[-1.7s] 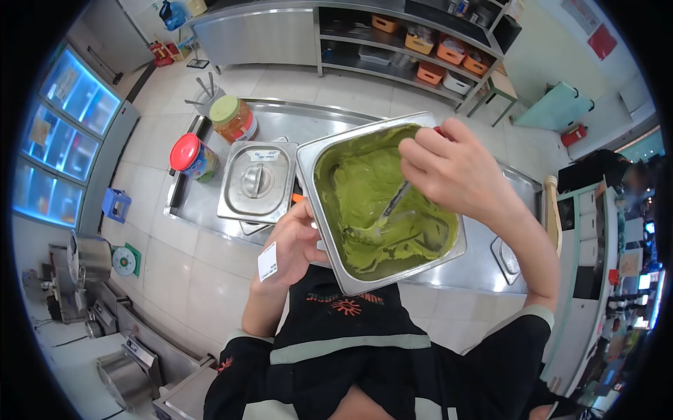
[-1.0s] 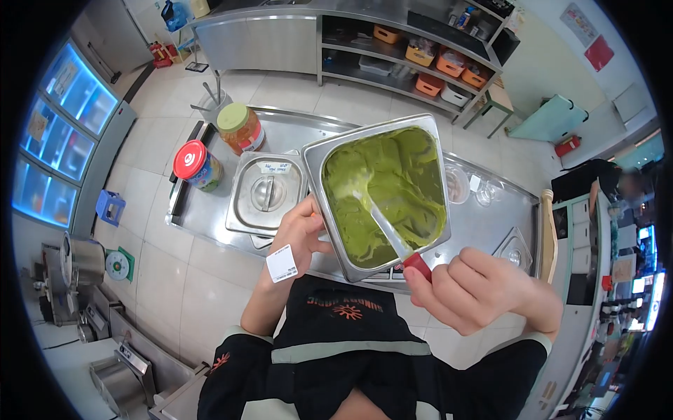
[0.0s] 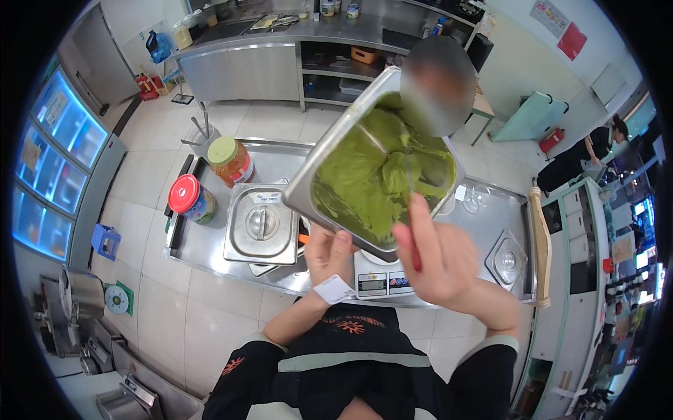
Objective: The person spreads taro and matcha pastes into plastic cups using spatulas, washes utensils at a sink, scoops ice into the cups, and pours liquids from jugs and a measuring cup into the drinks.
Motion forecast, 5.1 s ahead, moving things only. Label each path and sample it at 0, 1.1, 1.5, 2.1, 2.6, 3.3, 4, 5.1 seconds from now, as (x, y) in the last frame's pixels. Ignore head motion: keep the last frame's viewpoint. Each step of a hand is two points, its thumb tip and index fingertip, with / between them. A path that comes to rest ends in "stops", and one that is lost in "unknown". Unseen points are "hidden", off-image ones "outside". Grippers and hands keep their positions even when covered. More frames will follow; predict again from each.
square steel pan of matcha paste: (373, 168) (395, 167) (378, 155) (364, 146) (356, 132) (339, 131) (348, 135) (384, 145)
red-handled metal spoon: (410, 205) (396, 200) (424, 189) (413, 188) (439, 197) (431, 243) (454, 204) (394, 201)
left hand: (337, 233)/(346, 227) (348, 234)/(355, 224) (341, 229)/(340, 214) (344, 195)/(347, 192) (347, 170)/(346, 187) (316, 172)/(322, 179) (328, 173)/(332, 183) (346, 190)/(354, 187)
right hand: (401, 227)/(421, 200) (402, 267)/(414, 244) (426, 238)/(436, 215) (461, 170)/(442, 185) (493, 189)/(473, 197) (433, 286)/(441, 270) (498, 231)/(480, 222) (394, 249)/(403, 223)

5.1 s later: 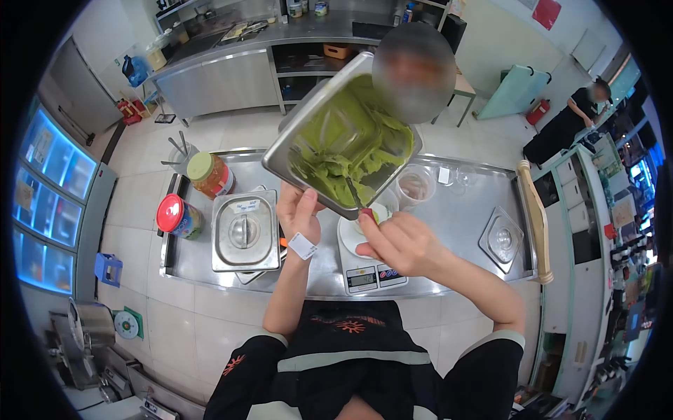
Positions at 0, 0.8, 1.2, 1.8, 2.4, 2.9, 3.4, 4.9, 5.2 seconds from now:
square steel pan of matcha paste: (341, 139) (351, 131) (319, 121) (352, 141) outside outside outside outside outside
red-handled metal spoon: (354, 194) (420, 215) (412, 233) (450, 253) outside outside outside outside outside
left hand: (307, 190)/(316, 185) (337, 173)/(339, 182) (305, 164)/(309, 170) (313, 198)/(309, 187) outside outside outside outside outside
right hand: (362, 243)/(364, 216) (431, 249)/(439, 224) (419, 275)/(427, 254) (492, 290)/(477, 281) outside outside outside outside outside

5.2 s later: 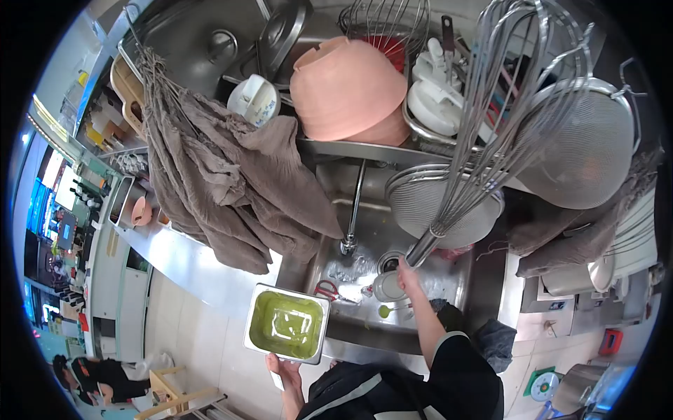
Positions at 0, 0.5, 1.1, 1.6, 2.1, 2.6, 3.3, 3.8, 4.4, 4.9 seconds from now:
square steel pan of matcha paste: (287, 323) (281, 325) (283, 326) (287, 325) (280, 326) (273, 326) (259, 350) (252, 370) outside outside
right hand: (395, 269)/(393, 270) (402, 268)/(399, 269) (403, 260)/(401, 269) (406, 265)/(406, 265) (447, 237)/(451, 235) (456, 268)/(454, 262) (541, 83)/(547, 77) (523, 64)/(514, 65) outside outside

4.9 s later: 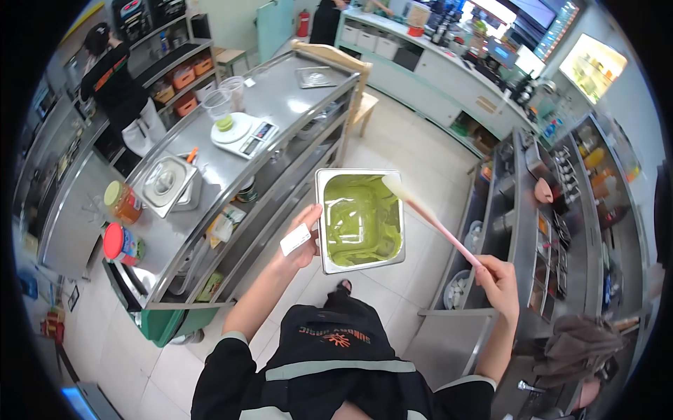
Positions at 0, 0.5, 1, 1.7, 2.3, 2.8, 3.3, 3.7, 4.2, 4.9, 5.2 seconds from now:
square steel pan of matcha paste: (361, 220) (307, 119) (256, 69) (192, 59) (175, 46) (177, 33) (187, 29) (187, 33) (185, 34) (182, 38) (179, 41)
pink-handled silicone spatula: (436, 224) (332, 87) (277, 43) (196, 30) (194, 11) (199, 11) (196, 17) outside outside (190, 6) (197, 39)
left hand: (318, 204)/(328, 211) (279, 102)/(286, 114) (231, 72)/(237, 86) (167, 60)/(176, 57) (152, 59)/(153, 55) (155, 48)/(161, 44) (164, 42)/(167, 39) (160, 46)/(165, 43) (160, 46)/(163, 42) (155, 49)/(157, 45) (153, 51)/(156, 48)
right hand: (476, 269)/(473, 263) (383, 75)/(362, 72) (316, 35)/(304, 32) (226, 20)/(213, 18) (227, 2)/(211, 2) (236, 1)/outside (225, 7)/(218, 8) outside outside (210, 0)/outside (220, 31)/(215, 33)

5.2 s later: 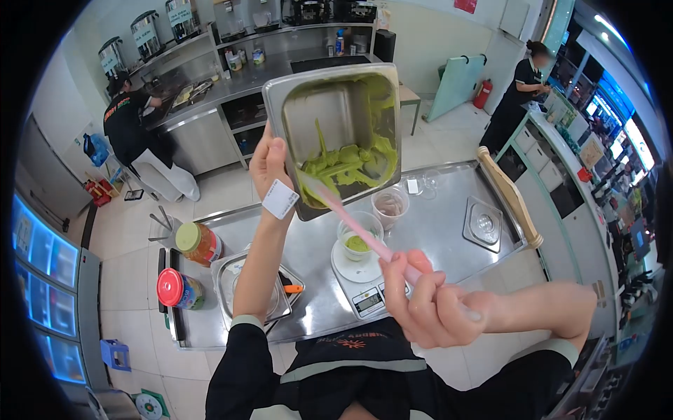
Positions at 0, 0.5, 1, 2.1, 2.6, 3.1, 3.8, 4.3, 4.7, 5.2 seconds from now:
square steel pan of matcha paste: (333, 139) (341, 138) (351, 130) (343, 152) (337, 159) (340, 158) (344, 158) (340, 148) (355, 165) (288, 140)
pink-handled silicone spatula: (360, 231) (428, 117) (417, 162) (371, 223) (391, 240) (391, 212) (412, 180) (374, 241) (385, 214) (398, 237)
left hand: (275, 139)/(287, 125) (289, 156)/(292, 177) (302, 183)/(307, 171) (315, 187)/(311, 196) (314, 182)/(311, 195) (314, 181)/(311, 196) (314, 183)/(308, 199) (311, 179)/(311, 195) (324, 187)/(326, 198) (242, 152)/(260, 157)
right hand: (414, 252)/(403, 252) (509, 185)/(492, 155) (461, 213)/(457, 188) (398, 252)/(389, 242) (414, 269)/(415, 262) (425, 249)/(427, 236) (459, 212)/(451, 196) (410, 267)/(402, 260) (423, 242)/(403, 246) (429, 271)/(429, 257)

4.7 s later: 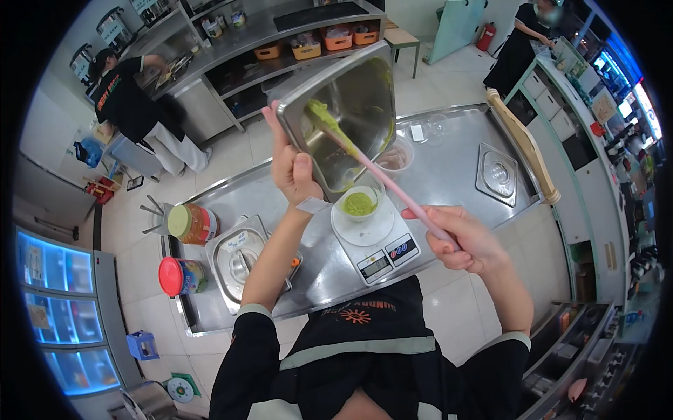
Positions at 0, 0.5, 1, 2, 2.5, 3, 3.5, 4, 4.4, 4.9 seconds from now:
square steel pan of matcha paste: (336, 118) (246, 101) (245, 119) (257, 116) (268, 111) (314, 98) (338, 116) (334, 113) (324, 111) (311, 98)
pink-handled silicone spatula: (381, 176) (402, 197) (397, 211) (434, 232) (463, 198) (327, 118) (371, 105) (395, 111) (363, 158) (345, 177)
left hand: (299, 151)/(306, 163) (192, 130)/(215, 129) (190, 137)/(210, 136) (203, 135)/(211, 120) (215, 140)/(214, 118) (240, 126)/(262, 104) (264, 138)/(278, 130) (267, 154)/(267, 159) (253, 158)/(261, 142) (249, 166)/(248, 133)
right hand: (432, 211)/(406, 216) (440, 237)/(440, 221) (438, 245)/(434, 230) (489, 250)/(475, 239) (526, 236)/(523, 220) (413, 149)/(399, 127) (458, 139)/(440, 110) (473, 157)/(472, 139) (417, 199)/(419, 187) (403, 214)/(380, 227)

